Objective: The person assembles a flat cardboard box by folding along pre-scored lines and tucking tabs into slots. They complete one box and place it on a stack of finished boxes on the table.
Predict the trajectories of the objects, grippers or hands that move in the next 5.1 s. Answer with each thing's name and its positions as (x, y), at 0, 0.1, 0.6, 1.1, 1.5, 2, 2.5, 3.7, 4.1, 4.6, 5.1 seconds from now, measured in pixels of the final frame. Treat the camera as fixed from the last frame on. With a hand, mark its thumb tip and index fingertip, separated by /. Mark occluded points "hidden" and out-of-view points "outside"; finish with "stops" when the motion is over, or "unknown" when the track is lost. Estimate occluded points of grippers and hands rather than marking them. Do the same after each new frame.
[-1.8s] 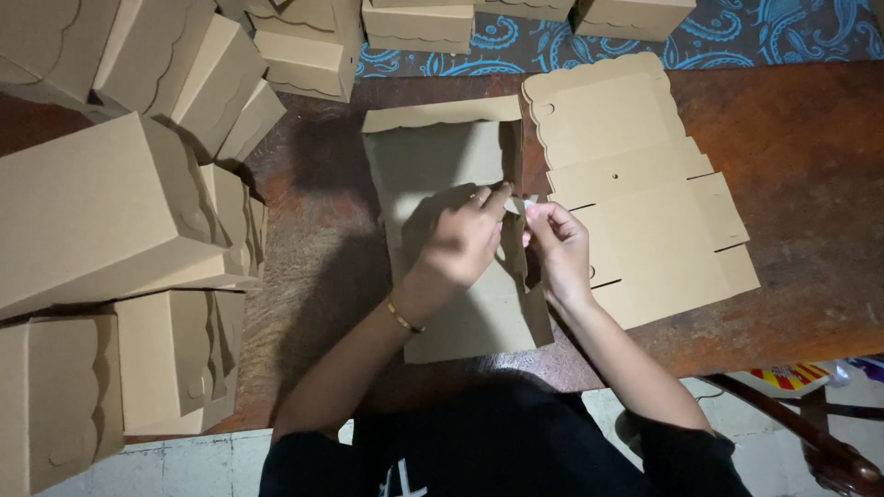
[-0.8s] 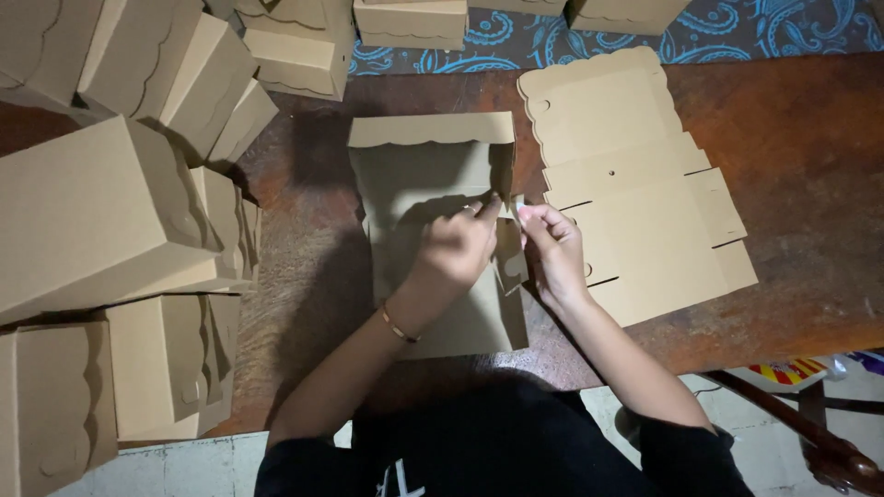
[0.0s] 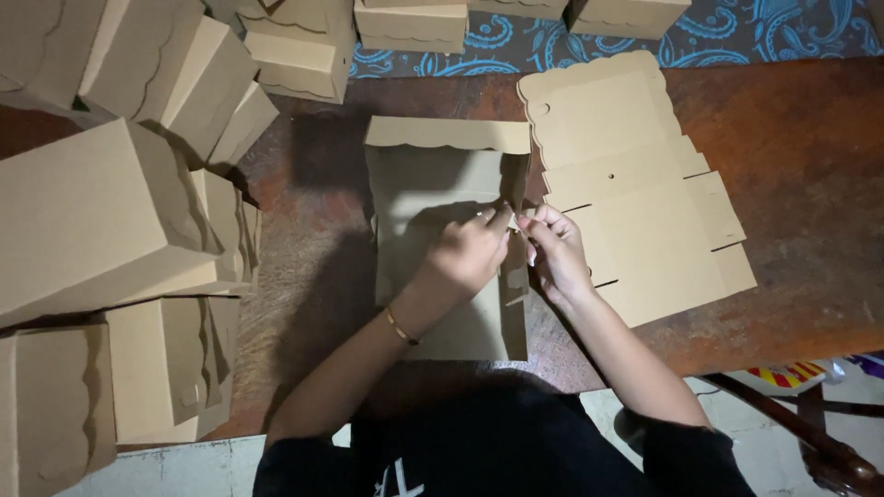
partly folded cardboard box with scalloped lid: (447, 235) (447, 234) (445, 233) (449, 227) (464, 230) (466, 230) (477, 252) (481, 283) (482, 272) (478, 278) (483, 287)
left hand: (506, 238)/(513, 212) (502, 237)/(510, 211) (496, 241)/(503, 215) (513, 236)/(513, 218) (534, 269)/(529, 205) (503, 306)/(515, 278) (426, 248)/(386, 189) (443, 277)/(415, 205) (426, 264)/(406, 208) (430, 272)/(430, 242) (441, 270)/(429, 262)
right hand: (520, 218)/(529, 234) (519, 219)/(527, 234) (526, 213)/(527, 224) (527, 214)/(522, 220) (528, 216)/(533, 213) (545, 218)/(549, 167) (547, 197)/(531, 180) (491, 255)/(486, 228) (505, 235)/(501, 229) (497, 257)/(496, 224) (508, 259)/(498, 246)

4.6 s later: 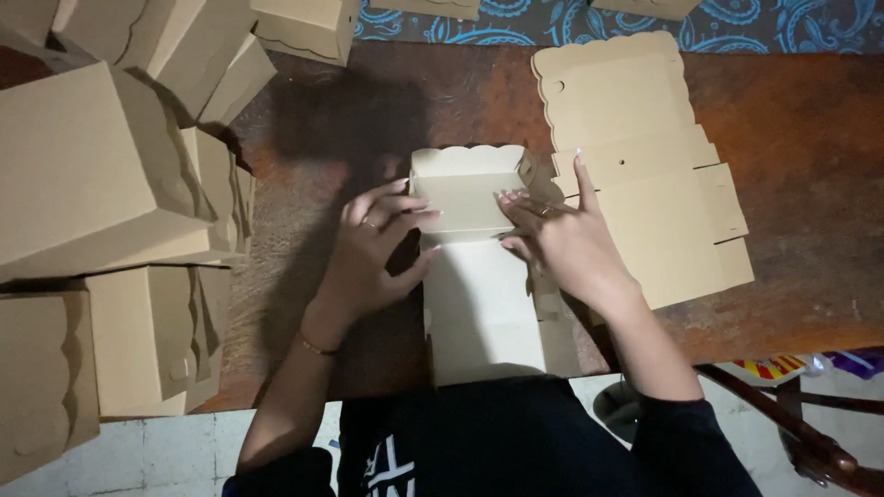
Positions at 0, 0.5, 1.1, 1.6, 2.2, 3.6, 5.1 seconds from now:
partly folded cardboard box with scalloped lid: (483, 260) (488, 270) (490, 270) (490, 243) (486, 242) (484, 196) (491, 152)
left hand: (435, 251)/(436, 220) (446, 250)/(434, 241) (446, 248)/(440, 244) (424, 227)/(397, 234) (422, 234)/(407, 251) (427, 240)/(417, 246) (426, 200)/(425, 211)
right hand: (503, 239)/(503, 205) (514, 242)/(504, 228) (507, 237)/(505, 229) (492, 243)/(495, 216) (464, 214)/(473, 229) (421, 145)/(429, 165) (445, 179)/(440, 169)

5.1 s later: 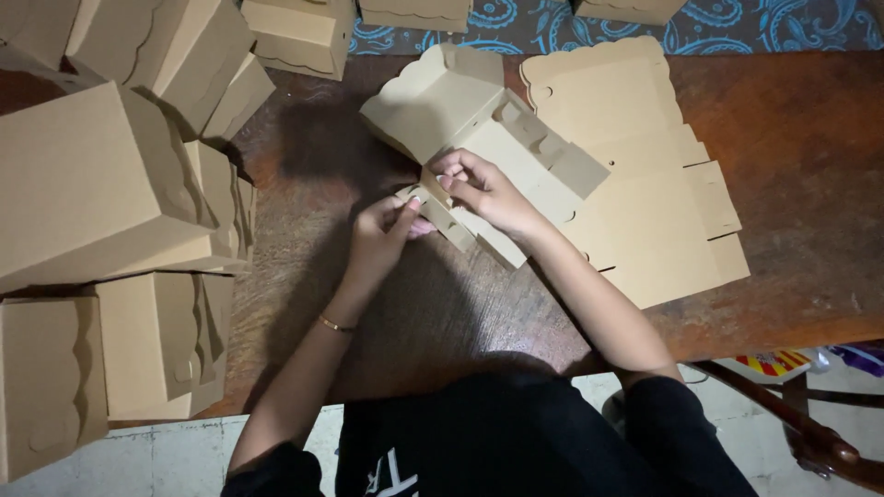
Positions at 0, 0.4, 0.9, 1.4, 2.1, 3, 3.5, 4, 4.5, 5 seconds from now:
partly folded cardboard box with scalloped lid: (483, 155) (478, 153) (471, 152) (471, 152) (468, 152) (467, 154) (465, 158) (475, 169) (475, 178) (456, 164)
left hand: (422, 202)/(422, 213) (413, 203)/(412, 206) (412, 207)/(419, 207) (416, 209)/(420, 206) (416, 210)/(422, 208) (419, 211)/(427, 214) (418, 210)/(424, 219) (420, 212)/(413, 217) (418, 208)/(411, 208) (395, 193)/(369, 174)
right hand: (440, 181)/(434, 172) (440, 183)/(433, 175) (439, 188)/(434, 167) (442, 183)/(434, 173) (446, 182)/(437, 174) (437, 195)/(433, 177) (435, 185)/(427, 186) (432, 189)/(431, 203) (425, 205)/(424, 189) (406, 219)/(403, 185)

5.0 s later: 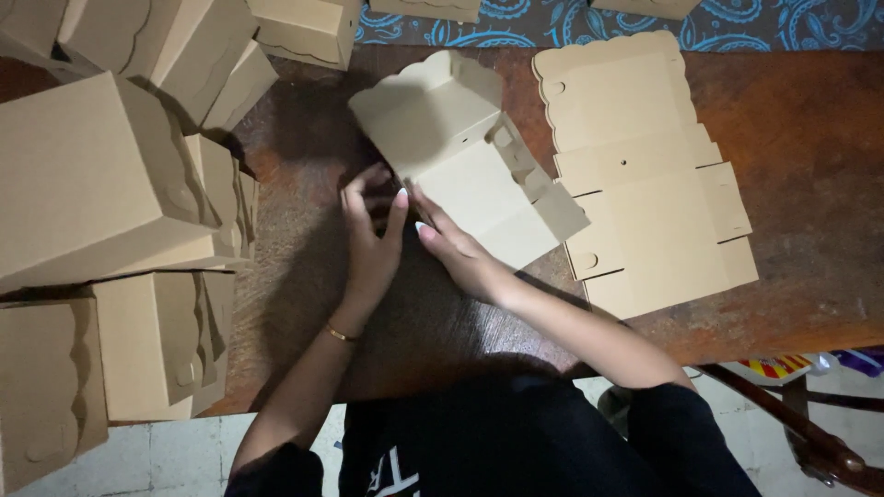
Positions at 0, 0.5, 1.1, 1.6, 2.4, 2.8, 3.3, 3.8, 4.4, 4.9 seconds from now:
partly folded cardboard box with scalloped lid: (467, 163) (457, 174) (455, 177) (451, 166) (482, 155) (506, 163) (511, 167) (510, 156) (489, 167) (480, 168)
left hand: (403, 191)/(375, 171) (413, 210)/(369, 162) (529, 306)/(509, 256) (503, 266)/(474, 269) (481, 245)/(460, 256) (481, 253)/(462, 251) (480, 255)/(470, 246) (486, 275)/(507, 233) (490, 268)/(501, 236) (476, 270)/(473, 260)
right hand: (415, 221)/(411, 183) (564, 190)/(569, 129) (527, 245)/(531, 253) (523, 218)/(519, 214) (495, 268)/(495, 273) (488, 275)/(492, 280) (482, 277)/(486, 281) (517, 257)/(515, 263) (513, 262)/(508, 265) (501, 279)/(504, 283)

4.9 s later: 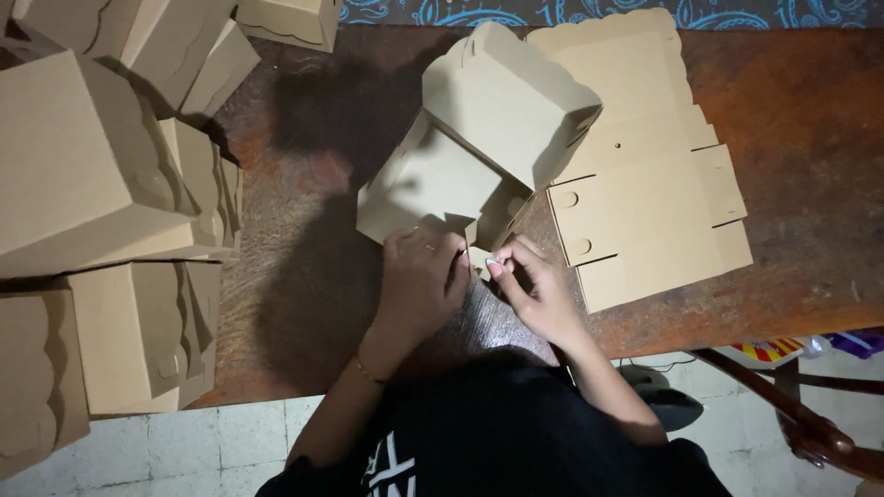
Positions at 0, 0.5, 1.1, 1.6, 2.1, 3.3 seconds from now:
partly folded cardboard box with scalloped lid: (470, 155) (463, 160) (465, 161) (463, 163) (455, 159) (449, 164)

